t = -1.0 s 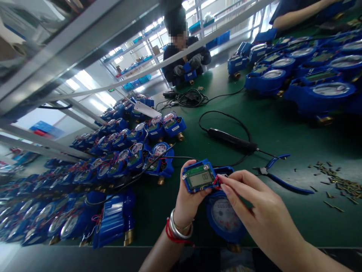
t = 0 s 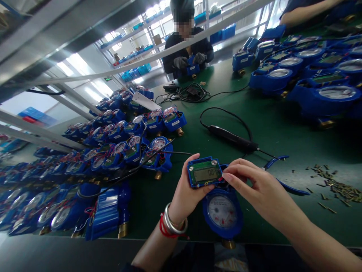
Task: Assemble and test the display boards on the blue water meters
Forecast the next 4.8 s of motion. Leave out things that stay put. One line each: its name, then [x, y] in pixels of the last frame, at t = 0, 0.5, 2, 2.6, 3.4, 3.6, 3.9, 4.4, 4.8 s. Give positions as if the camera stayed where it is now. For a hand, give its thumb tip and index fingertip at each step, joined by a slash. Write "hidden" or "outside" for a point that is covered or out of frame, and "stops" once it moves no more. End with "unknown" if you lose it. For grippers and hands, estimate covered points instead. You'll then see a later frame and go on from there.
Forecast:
LCD display board in blue housing: [204, 172] [203, 174] [207, 175] [208, 177] [211, 181] stops
blue-handled cutting pliers: [275, 174] [275, 174] [274, 175] [284, 173] [259, 192] [260, 192] [260, 192] [261, 194] [261, 195]
left hand: [216, 187]/[198, 157] [216, 183]/[195, 162] [218, 184]/[197, 164] [214, 184]/[196, 165] [210, 187]/[197, 168] stops
right hand: [223, 175]/[222, 182] [228, 190]/[227, 192] [274, 187]/[268, 165] [289, 173]/[262, 168] [260, 197]/[242, 178] [262, 197]/[242, 178] [263, 198]/[241, 177] [265, 200]/[244, 178] [267, 203]/[244, 177]

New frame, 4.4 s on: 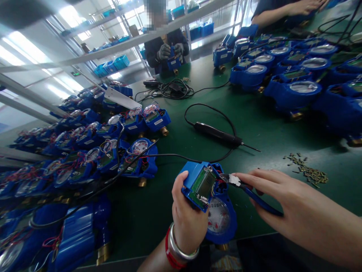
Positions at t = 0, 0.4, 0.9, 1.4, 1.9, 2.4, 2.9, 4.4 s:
left hand: [199, 191]/[185, 173] [198, 192]/[185, 173] [198, 192]/[184, 173] [199, 193]/[184, 175] [199, 193]/[182, 175] [205, 193]/[183, 172] [207, 191]/[184, 171] [200, 194]/[183, 175]
right hand: [253, 197]/[233, 177] [255, 200]/[232, 175] [252, 199]/[229, 177] [250, 197]/[229, 175] [247, 196]/[226, 178] [245, 205]/[229, 195] [249, 214]/[223, 197] [250, 200]/[230, 178]

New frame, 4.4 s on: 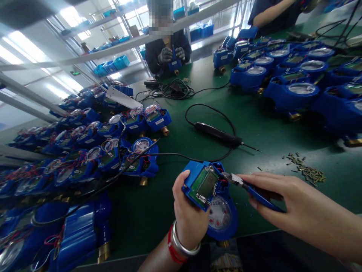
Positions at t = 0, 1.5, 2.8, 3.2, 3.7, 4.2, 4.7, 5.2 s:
right hand: [251, 197]/[231, 176] [257, 197]/[233, 177] [255, 195]/[232, 177] [261, 197]/[234, 176] [248, 197]/[227, 180] [253, 197]/[230, 176] stops

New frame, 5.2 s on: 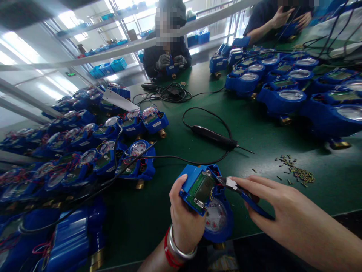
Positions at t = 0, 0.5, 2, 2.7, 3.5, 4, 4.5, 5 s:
right hand: [249, 199]/[227, 179] [249, 199]/[229, 179] [251, 198]/[231, 181] [252, 198]/[231, 180] [256, 198]/[232, 181] [256, 196]/[232, 180] [249, 198]/[229, 182] [251, 197]/[230, 179]

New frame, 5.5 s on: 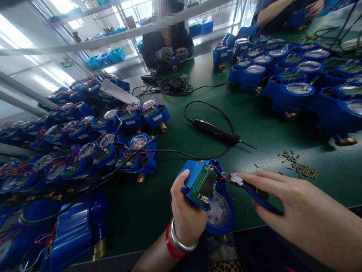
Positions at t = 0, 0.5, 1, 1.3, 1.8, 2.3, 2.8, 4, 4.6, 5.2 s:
LCD display board in blue housing: [201, 183] [201, 184] [202, 184] [199, 185] [199, 183] [197, 178] [198, 177] [200, 175] [194, 176] [195, 175]
blue-handled cutting pliers: [252, 192] [254, 193] [252, 192] [248, 190] [251, 175] [249, 165] [248, 162] stops
left hand: [199, 190]/[186, 173] [200, 190]/[186, 173] [199, 190]/[187, 173] [200, 191]/[184, 173] [202, 191]/[183, 171] [207, 185]/[186, 167] [208, 186]/[186, 166] [209, 188]/[192, 165] [210, 187]/[185, 162] [211, 185]/[186, 163]
right hand: [254, 194]/[232, 176] [257, 196]/[235, 176] [256, 194]/[233, 176] [253, 192]/[232, 176] [242, 180]/[231, 167] [240, 175]/[231, 162] [224, 185]/[223, 185] [222, 174]/[224, 176] [216, 178]/[220, 181] [216, 170]/[218, 175]

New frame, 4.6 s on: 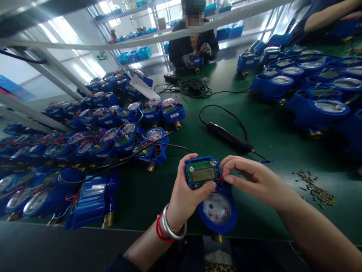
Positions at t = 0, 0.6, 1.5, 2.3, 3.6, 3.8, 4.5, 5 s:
LCD display board in blue housing: [203, 172] [204, 172] [204, 171] [196, 170] [196, 172] [195, 172] [195, 171] [193, 169]
left hand: [216, 185]/[196, 159] [218, 183]/[197, 160] [199, 183]/[200, 160] [205, 178]/[192, 149] [202, 175]/[199, 159] [201, 174]/[198, 158] [203, 173]/[197, 158] [200, 171]/[193, 156]
right hand: [224, 177]/[227, 182] [225, 170]/[226, 176] [226, 170]/[229, 176] [214, 171]/[220, 177] [214, 172]/[213, 179] [214, 172]/[212, 178] [216, 167]/[213, 179] [212, 167]/[211, 174]

